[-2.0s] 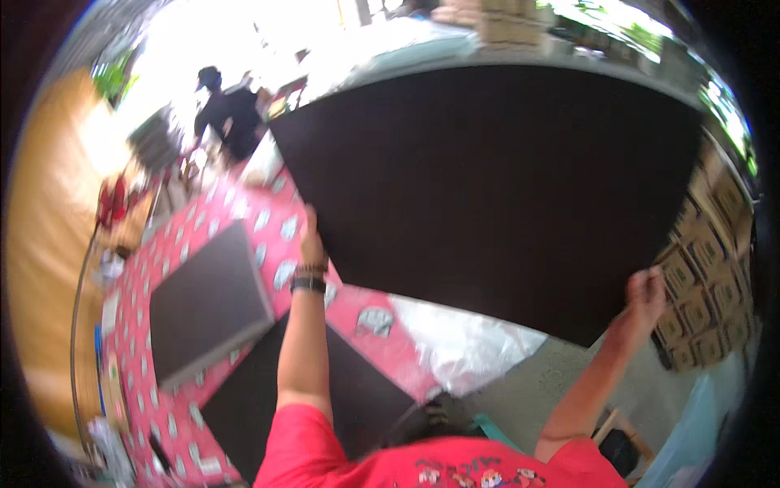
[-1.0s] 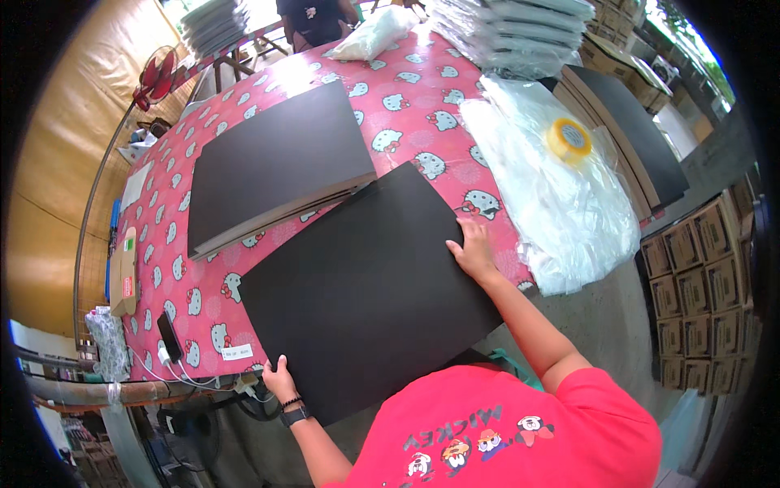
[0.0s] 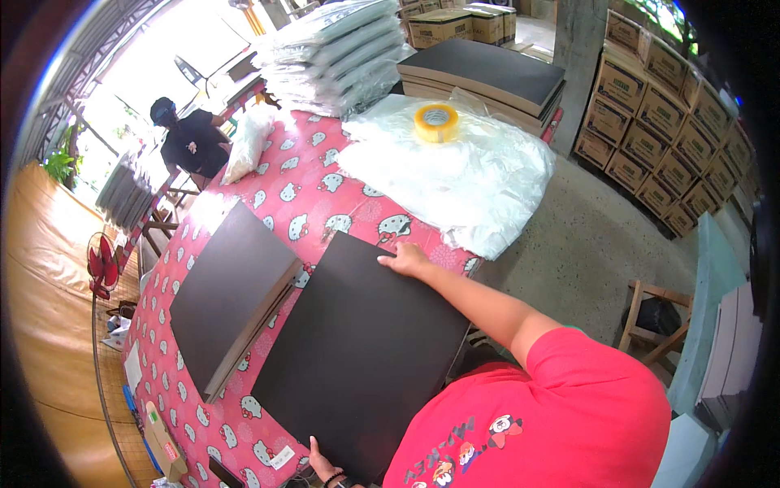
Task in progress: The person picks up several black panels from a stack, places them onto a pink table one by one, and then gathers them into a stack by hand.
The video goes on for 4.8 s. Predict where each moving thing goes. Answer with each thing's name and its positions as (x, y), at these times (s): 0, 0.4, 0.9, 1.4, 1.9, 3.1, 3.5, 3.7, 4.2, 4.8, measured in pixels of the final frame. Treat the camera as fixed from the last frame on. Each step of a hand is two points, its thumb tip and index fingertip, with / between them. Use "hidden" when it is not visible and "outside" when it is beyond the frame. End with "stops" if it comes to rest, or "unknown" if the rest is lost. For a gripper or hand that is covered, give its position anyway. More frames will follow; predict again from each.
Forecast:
bundle of black panels: (360, 354) (332, 341) (293, 332) (293, 332) (283, 319) (303, 284) (304, 283) (305, 279) (303, 287) (301, 290)
left hand: (309, 438)/(319, 432) (295, 454)/(280, 448) (249, 454)/(236, 445) (218, 450)/(209, 447) (211, 452)/(204, 443) (200, 331)/(202, 371) (196, 327)/(200, 365) (198, 328)/(201, 366) stops
right hand: (380, 260)/(397, 249) (414, 242)/(413, 235) (387, 233)/(365, 200) (368, 220)/(354, 195) (368, 205)/(355, 200) (399, 217)/(372, 166) (404, 215)/(379, 166) (396, 173)/(358, 153) (386, 206)/(358, 157) (385, 198)/(354, 159)

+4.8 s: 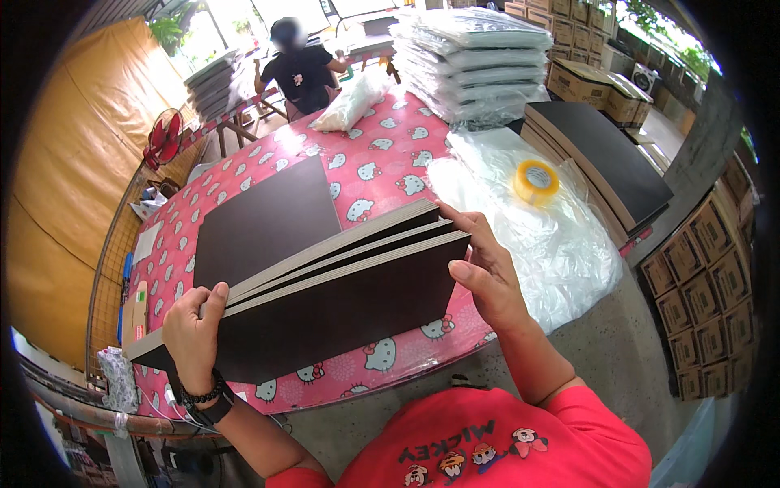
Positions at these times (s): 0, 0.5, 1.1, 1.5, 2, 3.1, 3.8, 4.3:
bundle of black panels: (329, 305) (329, 306) (324, 307) (325, 307) (329, 308) (276, 342) (236, 232) (245, 246)
right hand: (450, 269)/(443, 207) (449, 273)/(456, 223) (458, 265)/(444, 209) (469, 249)/(440, 206) (457, 271)/(442, 218) (442, 296)/(451, 274) (306, 179)/(326, 182) (315, 203)/(331, 195)

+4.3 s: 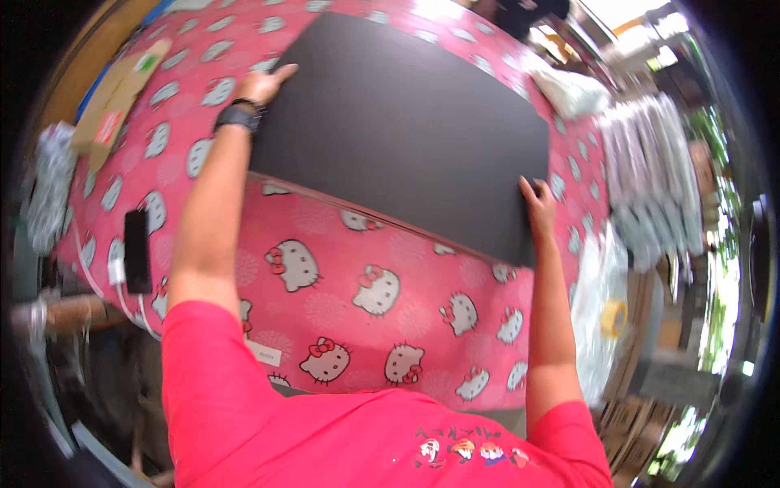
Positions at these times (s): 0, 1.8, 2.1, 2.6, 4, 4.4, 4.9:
bundle of black panels: (408, 134) (452, 123) stops
bundle of black panels: (652, 329) (623, 327) (624, 322) (625, 339) (575, 338) (569, 350) (551, 283)
left hand: (296, 67)/(266, 86) (611, 377)/(611, 368) (621, 368)/(615, 362) (627, 347)/(620, 345) (582, 326)/(577, 329) (562, 361)/(554, 347) (389, 420)/(304, 346)
right hand: (523, 180)/(531, 182) (633, 383)/(630, 389) (635, 378)/(631, 382) (620, 397)/(615, 400) (636, 349)/(633, 348) (637, 352)/(634, 344) (644, 388)/(658, 357)

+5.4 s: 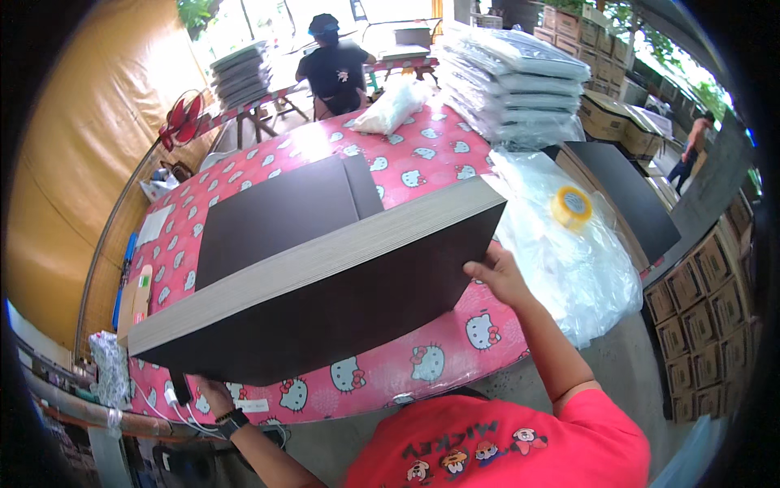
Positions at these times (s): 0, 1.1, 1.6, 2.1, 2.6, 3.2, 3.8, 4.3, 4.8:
bundle of black panels: (329, 293) (391, 271) (396, 274) (390, 280) (392, 274) (397, 269) (395, 274) stops
left hand: (192, 375)/(191, 354) (282, 272)/(255, 273) (283, 273)/(261, 269) (282, 275)/(259, 268) (283, 273)/(258, 265) stops
right hand: (466, 267)/(463, 242) (516, 256)/(507, 201) (510, 279)/(518, 211) (518, 276)/(517, 211) (517, 272)/(520, 213) (524, 270)/(521, 211) (521, 269)/(517, 212) (538, 262)/(522, 213) (533, 261)/(515, 210)

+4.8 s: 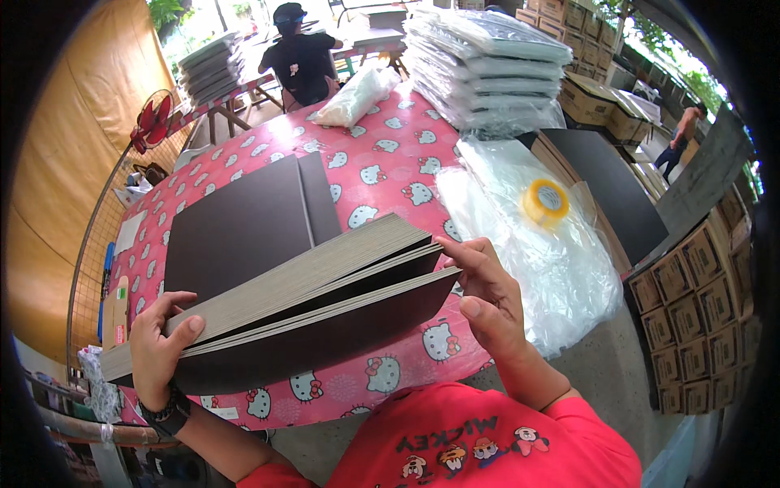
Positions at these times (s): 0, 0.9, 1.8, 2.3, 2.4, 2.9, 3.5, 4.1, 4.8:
bundle of black panels: (299, 323) (302, 324) (301, 330) (303, 330) (310, 328) (328, 333) (319, 364) (313, 385) (233, 272)
bundle of black panels: hidden hidden hidden (291, 277) (298, 267) (326, 272) (465, 207) (461, 236) (466, 229)
left hand: (200, 318)/(188, 299) (201, 320)/(189, 301) (198, 312)/(191, 296) (214, 383)/(202, 337) (218, 374)/(202, 332) (236, 377)/(198, 360) (249, 412)/(212, 401) (186, 399)/(129, 429) (150, 302)/(138, 303)
right hand: (461, 307)/(446, 238) (465, 309)/(442, 238) (445, 310)/(441, 249) (388, 246)/(386, 205) (381, 251)/(376, 212) (457, 237)/(449, 206) (613, 180)/(608, 174) (537, 199)/(540, 159) (341, 212)/(354, 197)

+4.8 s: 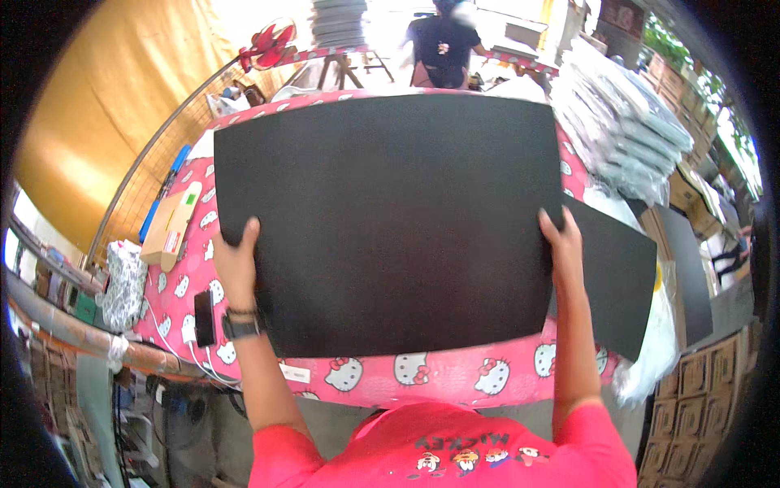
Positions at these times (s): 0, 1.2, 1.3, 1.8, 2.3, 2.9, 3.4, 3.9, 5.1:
bundle of black panels: (390, 226) (374, 195) (366, 190) (371, 189) (352, 180) stops
bundle of black panels: (615, 281) (615, 281) (615, 281) (615, 281) (615, 281) (608, 274) (618, 284) (643, 350) (599, 355)
left hand: (256, 222)/(230, 217) (247, 249)/(247, 223) (246, 251)/(244, 233) (247, 250)/(241, 238) (299, 247)/(298, 225) (510, 222)/(480, 212) (502, 225)/(476, 223) (547, 284)/(541, 292) (476, 313)/(460, 284)
right hand: (545, 215)/(547, 205) (470, 243)/(473, 223) (466, 241)/(467, 224) (470, 241)/(469, 225) (540, 281)/(551, 266) (635, 298)/(638, 299) (651, 292)/(650, 296) (686, 386)/(690, 382) (700, 402)/(723, 368)

